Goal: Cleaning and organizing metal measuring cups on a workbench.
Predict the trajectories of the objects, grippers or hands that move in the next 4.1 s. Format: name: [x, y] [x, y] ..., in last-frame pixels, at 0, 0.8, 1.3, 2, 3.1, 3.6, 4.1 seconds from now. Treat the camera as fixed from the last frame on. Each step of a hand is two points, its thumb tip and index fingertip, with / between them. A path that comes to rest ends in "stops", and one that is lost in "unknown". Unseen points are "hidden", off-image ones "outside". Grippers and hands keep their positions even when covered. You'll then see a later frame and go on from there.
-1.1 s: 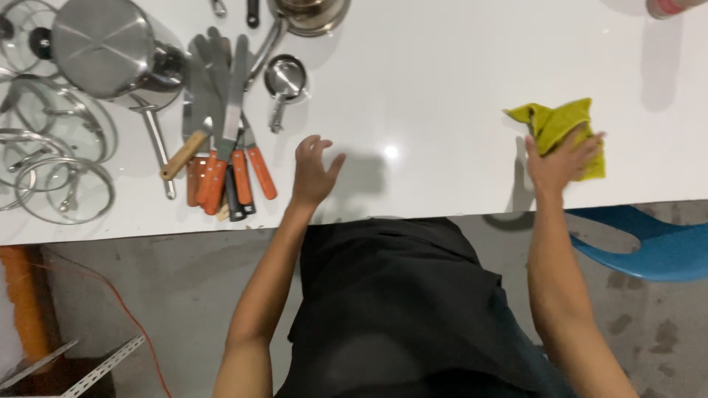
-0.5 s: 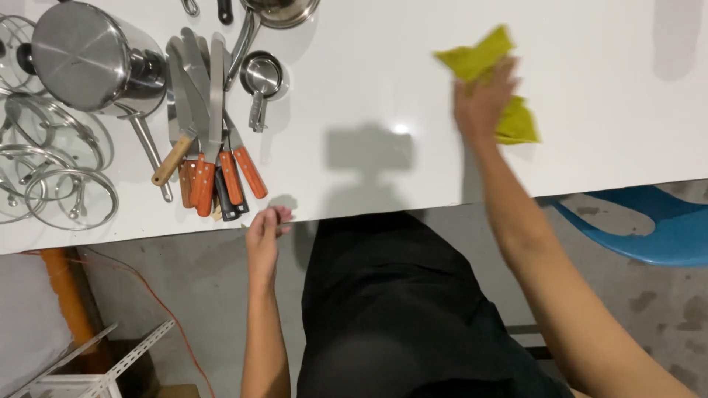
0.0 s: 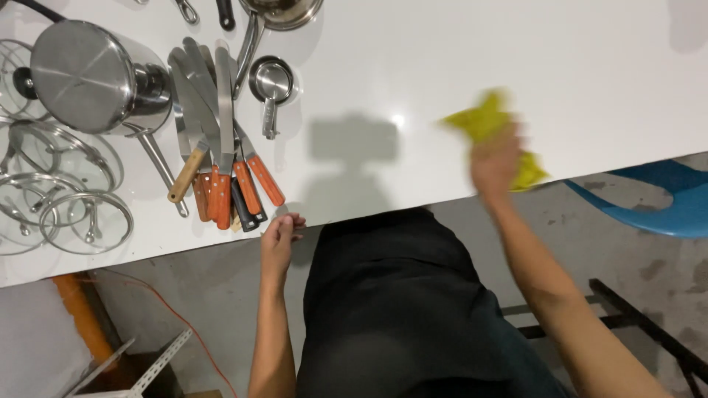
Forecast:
yellow-green cleaning cloth: [496, 137] [420, 174] outside [382, 159] [519, 33] outside [462, 32]
left hand: [287, 217]/[297, 215] [388, 169]/[407, 151] outside [366, 222]/[366, 203] [393, 28]/outside [378, 59]/[383, 49] [370, 128]/[376, 124]
right hand: [476, 144]/[505, 123] [446, 182]/[442, 162] outside [410, 188]/[398, 176] outside [625, 22]/[627, 13] [537, 116]/[530, 109]

